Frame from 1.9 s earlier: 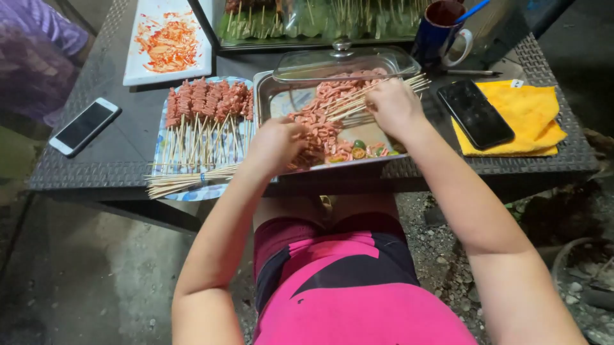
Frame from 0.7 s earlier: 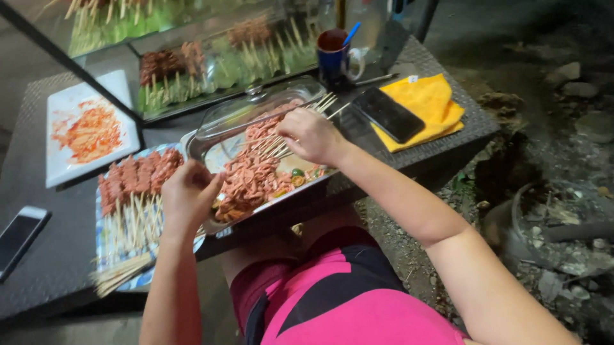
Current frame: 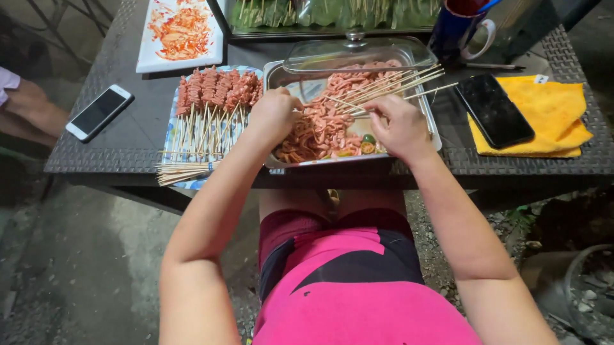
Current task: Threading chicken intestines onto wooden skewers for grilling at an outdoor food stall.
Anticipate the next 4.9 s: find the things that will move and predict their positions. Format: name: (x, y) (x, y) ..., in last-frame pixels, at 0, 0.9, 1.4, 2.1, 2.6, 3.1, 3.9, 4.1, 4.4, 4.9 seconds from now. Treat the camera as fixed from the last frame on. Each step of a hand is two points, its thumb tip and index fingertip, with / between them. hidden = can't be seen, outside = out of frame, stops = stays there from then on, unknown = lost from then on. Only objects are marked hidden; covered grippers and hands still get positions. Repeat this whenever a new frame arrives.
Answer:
wooden skewer: (372, 112) (373, 111) (373, 112) (365, 123) (365, 124) (367, 124) (368, 132) (371, 132) (369, 128) (371, 125)
pink chicken intestine strand: (301, 116) (309, 109) (308, 112) (309, 115) (311, 116) (316, 116) (320, 126) (318, 123) (315, 121) (317, 116)
left hand: (299, 116)/(299, 111) (297, 103)/(311, 85) (306, 108)/(305, 101) (306, 108)/(305, 98) (310, 112)/(307, 101) (316, 116)/(312, 100) (315, 129)/(322, 119) (311, 123)/(310, 111) (309, 122)/(308, 113) (314, 120)/(311, 106)
right hand: (368, 114)/(363, 109) (372, 114)/(366, 110) (373, 113)/(366, 110) (362, 126)/(354, 119) (362, 128)/(354, 120) (360, 129)/(353, 120) (361, 137)/(352, 131) (367, 133)/(358, 127) (367, 135)/(358, 126) (369, 130)/(360, 121)

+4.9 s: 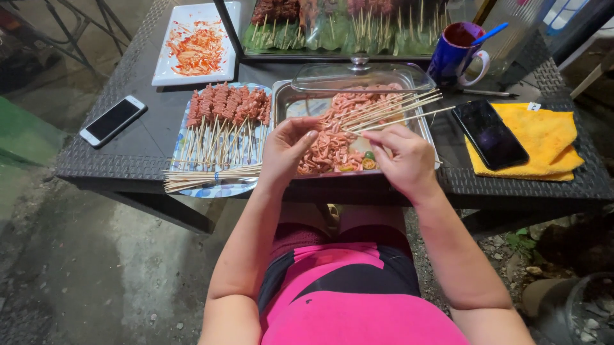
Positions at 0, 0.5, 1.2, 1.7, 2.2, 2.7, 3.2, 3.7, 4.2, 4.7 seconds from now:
pink chicken intestine strand: (323, 129) (324, 134) (325, 134) (328, 132) (333, 131) (330, 139) (329, 142) (331, 135) stops
left hand: (320, 133)/(318, 120) (313, 129)/(320, 123) (315, 136)/(317, 124) (322, 136)/(326, 124) (329, 139)/(333, 124) (315, 136)/(316, 129) (317, 140)/(317, 131) (317, 137)/(318, 127) (313, 135)/(312, 118) (316, 139)/(308, 125)

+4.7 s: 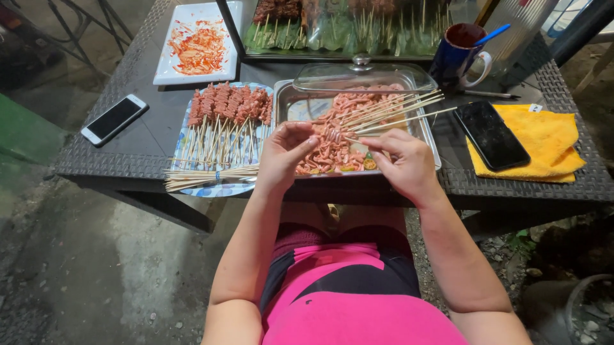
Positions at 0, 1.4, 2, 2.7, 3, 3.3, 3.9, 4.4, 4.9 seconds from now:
wooden skewer: (371, 145) (366, 139) (366, 138) (364, 136) (363, 133) (380, 128) (391, 128) (369, 132) (370, 133)
pink chicken intestine strand: (332, 135) (331, 126) (333, 125) (343, 128) (347, 126) (358, 119) (370, 118) (349, 125) (351, 126)
left hand: (317, 139)/(309, 125) (325, 120)/(327, 111) (322, 116)/(326, 110) (352, 128)/(345, 120) (351, 125)/(347, 110) (360, 128)/(354, 112) (328, 128)/(323, 124) (317, 114)/(319, 105) (321, 117)/(326, 106)
right hand: (371, 149)/(363, 141) (366, 143)/(361, 138) (365, 142)/(361, 137) (364, 140)/(360, 136) (366, 138)/(362, 134) (380, 131)/(377, 127) (390, 133)/(389, 129) (367, 136)/(364, 132) (368, 136)/(363, 132)

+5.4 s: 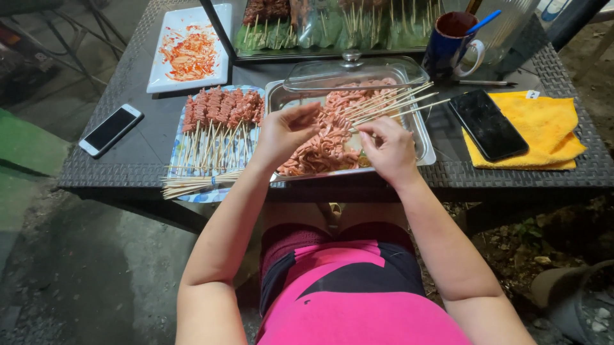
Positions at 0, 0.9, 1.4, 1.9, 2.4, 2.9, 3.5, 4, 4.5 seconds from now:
left hand: (323, 131)/(319, 105) (309, 117)/(314, 114) (314, 118)/(321, 115) (303, 115)/(308, 106) (319, 129)/(312, 105) (309, 122)/(307, 108) (310, 123)/(310, 112) (315, 126)/(319, 115) (303, 124)/(296, 103)

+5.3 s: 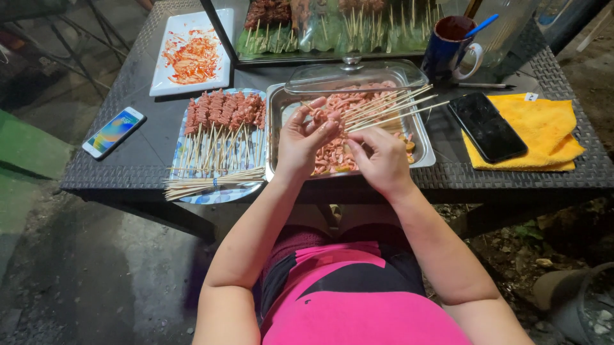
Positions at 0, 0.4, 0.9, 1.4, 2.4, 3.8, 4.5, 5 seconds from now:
wooden skewer: (349, 134) (348, 135) (351, 123) (363, 120) stops
pink chicken intestine strand: (335, 121) (335, 126) (338, 118) (350, 114) stops
pink chicken intestine strand: (319, 115) (323, 118) (327, 113) (338, 108) stops
left hand: (334, 123)/(323, 99) (319, 111)/(323, 99) (317, 112)/(317, 92) (307, 164)/(305, 147) (322, 156)/(321, 149) (316, 137)/(305, 128) (318, 149)/(318, 140) (330, 151)/(331, 146)
right hand: (346, 139)/(344, 139) (347, 141)/(346, 139) (356, 128)/(353, 126) (365, 126)/(362, 122) stops

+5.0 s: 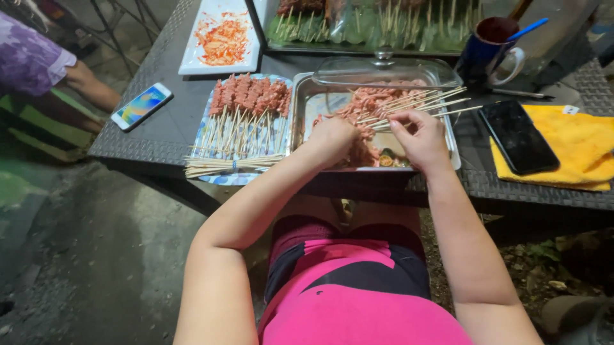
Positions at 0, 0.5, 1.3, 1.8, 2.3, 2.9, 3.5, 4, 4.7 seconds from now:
pink chicken intestine strand: (376, 110) (375, 112) (371, 113) (380, 109) (380, 109) (375, 114) (372, 116) (371, 117) (368, 119)
pink chicken intestine strand: (365, 104) (364, 106) (360, 107) (369, 103) (369, 101) (364, 110) (360, 114) stops
pink chicken intestine strand: hidden hidden hidden hidden (357, 127) (342, 114) (336, 116) stops
left hand: (352, 146)/(353, 141) (336, 101)/(338, 91) (345, 100)/(343, 86) (359, 131)/(360, 126) (360, 123)/(353, 124) (339, 109)/(341, 99) (334, 109)/(330, 103) (336, 109)/(336, 105) (331, 105)/(332, 98)

